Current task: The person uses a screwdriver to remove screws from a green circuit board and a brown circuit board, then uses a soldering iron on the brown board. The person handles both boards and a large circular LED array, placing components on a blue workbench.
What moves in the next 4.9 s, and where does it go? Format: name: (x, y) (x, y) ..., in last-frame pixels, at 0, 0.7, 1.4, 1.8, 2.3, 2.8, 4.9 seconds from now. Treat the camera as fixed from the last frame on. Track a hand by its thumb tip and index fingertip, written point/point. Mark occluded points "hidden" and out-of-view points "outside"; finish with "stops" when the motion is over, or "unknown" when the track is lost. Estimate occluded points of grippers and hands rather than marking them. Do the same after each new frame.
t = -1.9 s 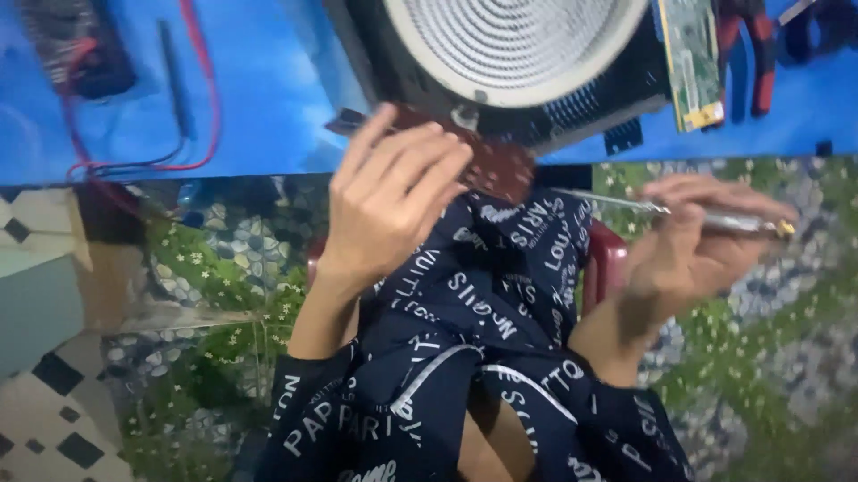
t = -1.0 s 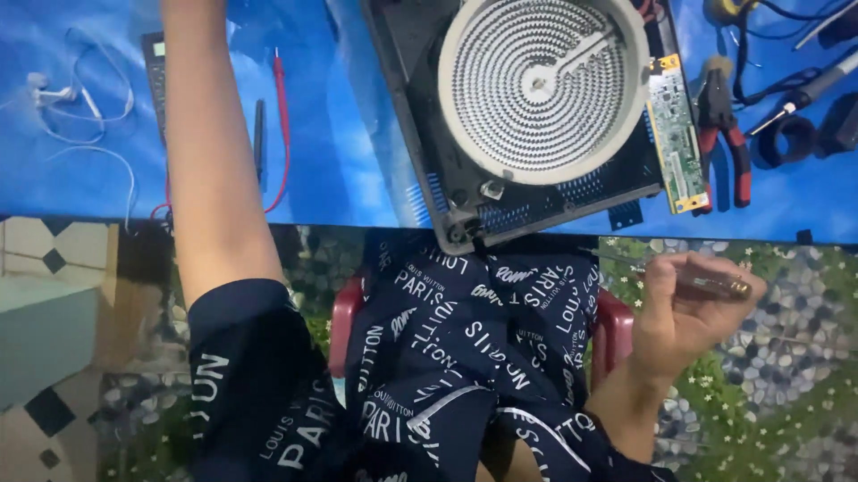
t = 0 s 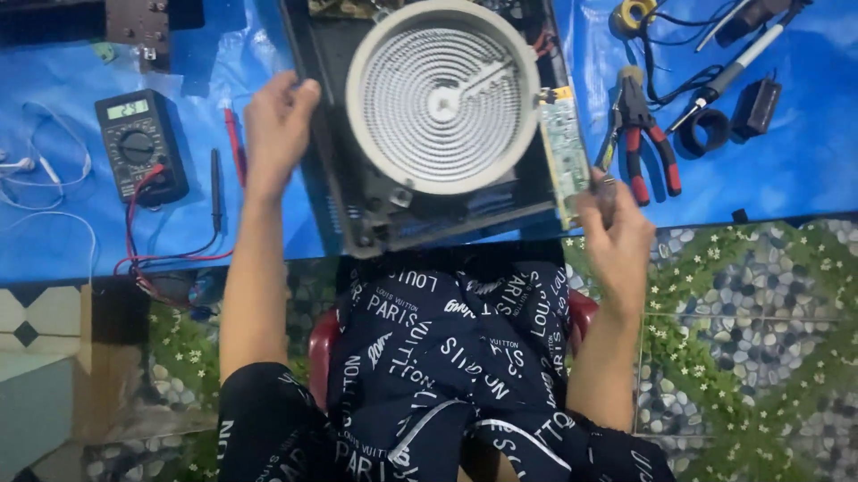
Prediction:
clear-handled screwdriver: (603, 194) (564, 28) (572, 71) stops
black cooktop housing with round white coil: (437, 104) (429, 99) (428, 102) (428, 103) (424, 109) (419, 110) (428, 108)
green circuit board: (566, 158) (549, 160) stops
small paintbrush: (617, 118) (617, 118) (617, 118) (617, 118) (617, 118) (604, 103) (600, 125)
left hand: (311, 83)/(316, 91) (310, 162)/(307, 138) (310, 165)/(321, 170) (310, 169)/(321, 181) (308, 172)/(319, 165) (305, 169)/(315, 153) (307, 173)/(310, 151)
right hand: (580, 197)/(585, 173) (562, 36)/(575, 29) (649, 71)/(663, 71) (670, 73)/(680, 63) (630, 123)/(658, 100) (596, 147)/(622, 126) (754, 44)/(776, 28)

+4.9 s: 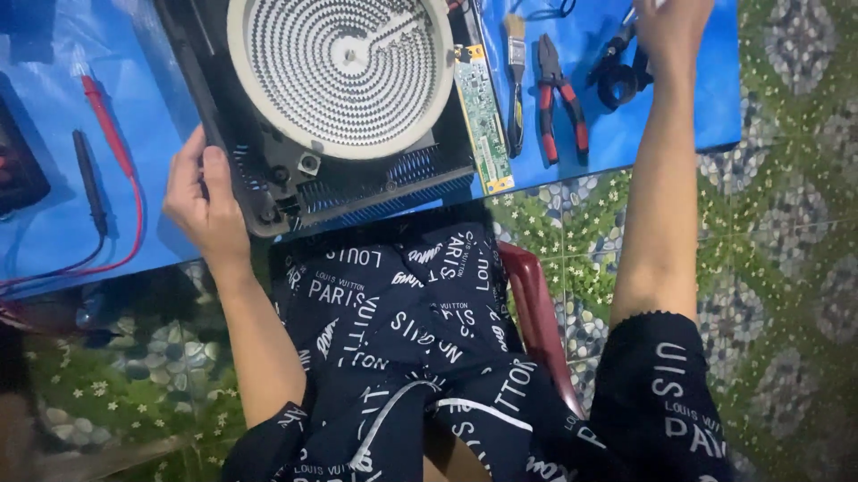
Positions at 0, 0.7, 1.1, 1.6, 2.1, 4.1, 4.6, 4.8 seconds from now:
soldering iron: (627, 29) outside (515, 59) (515, 119) (636, 94) hidden (507, 19) (534, 19)
left hand: (207, 150)/(206, 124) (209, 155)/(210, 132) (209, 158)/(208, 138) (211, 177)/(176, 143) (363, 180)/(331, 138) (376, 170)/(349, 147) stops
right hand: outside outside (535, 29)/(544, 24) (507, 111)/(498, 114) (646, 105)/(632, 72) outside outside outside

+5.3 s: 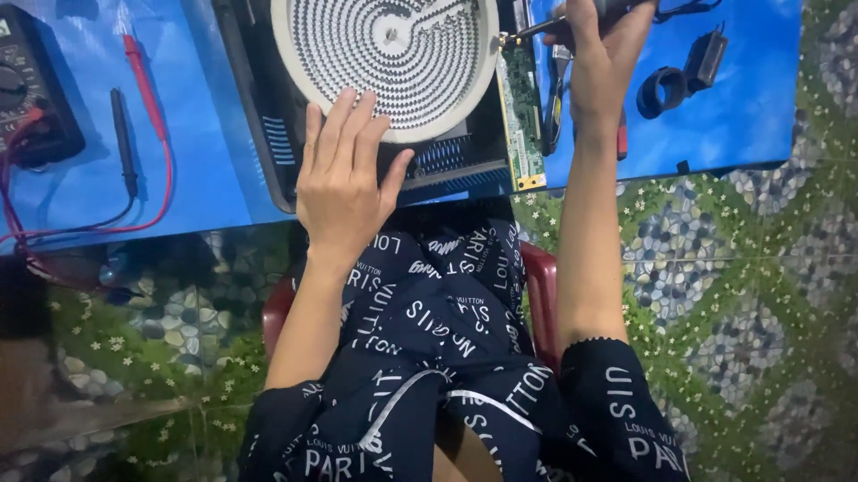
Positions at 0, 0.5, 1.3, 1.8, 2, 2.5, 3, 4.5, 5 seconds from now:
soldering iron: (590, 13) (580, 22) (645, 53) (648, 57) (647, 62) (645, 63) (648, 52) (544, 29) (554, 31)
right hand: (581, 4)/outside (588, 9)/outside (608, 49)/(624, 47) (605, 54)/(627, 50) (608, 60)/(625, 57) (604, 58)/(627, 57) (599, 51)/(625, 43) (558, 10)/outside unknown

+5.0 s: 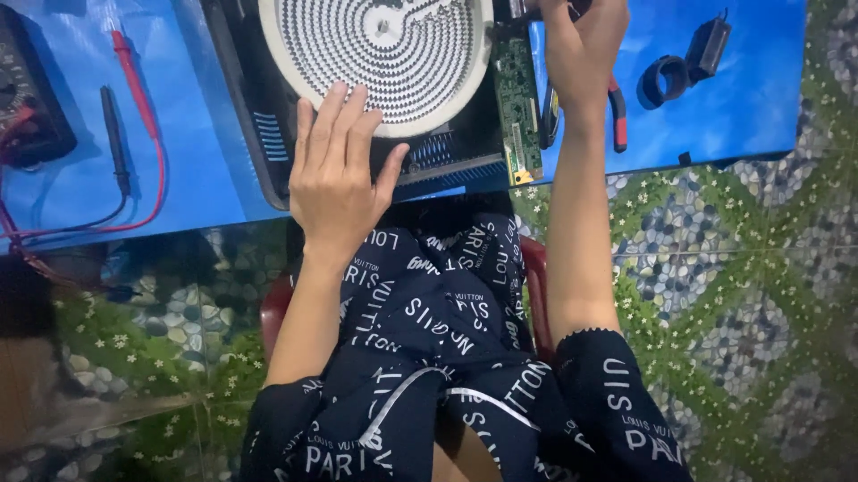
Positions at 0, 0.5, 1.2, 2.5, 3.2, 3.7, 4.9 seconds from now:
black cooktop housing with round white coil: (378, 42) (378, 42) (378, 42) (373, 31) (374, 28) (368, 25) (364, 29)
soldering iron: (544, 22) (555, 25) (501, 95) outside outside outside outside
left hand: (406, 137)/(380, 112) (376, 132)/(362, 110) (369, 163)/(353, 135) outside outside outside outside

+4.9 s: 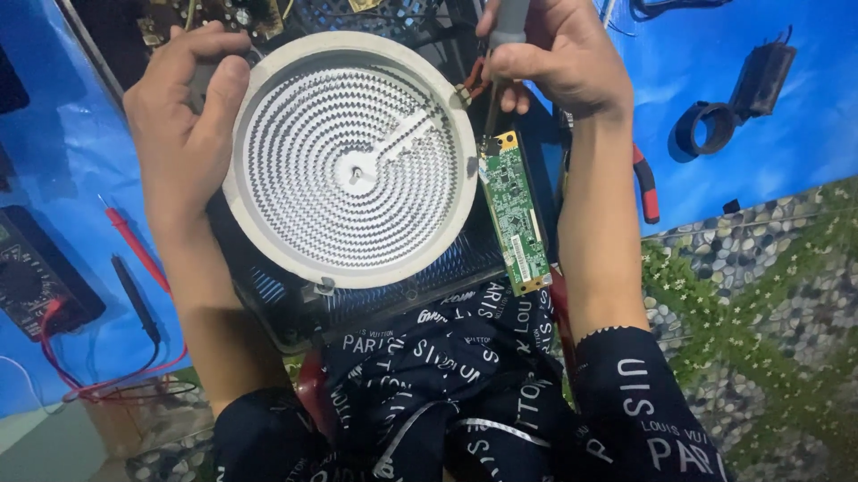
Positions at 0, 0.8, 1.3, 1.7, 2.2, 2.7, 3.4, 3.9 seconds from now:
soldering iron: (508, 33) (518, 30) (523, 28) (519, 28) (527, 31) (533, 33) (517, 38) (525, 36)
right hand: (489, 63)/(485, 36) (503, 57)/(497, 27) (511, 50)/(500, 29) (504, 58)/(495, 31) (513, 64)/(504, 40) (519, 63)/(505, 37) (502, 71)/(488, 49) (511, 69)/(500, 46)

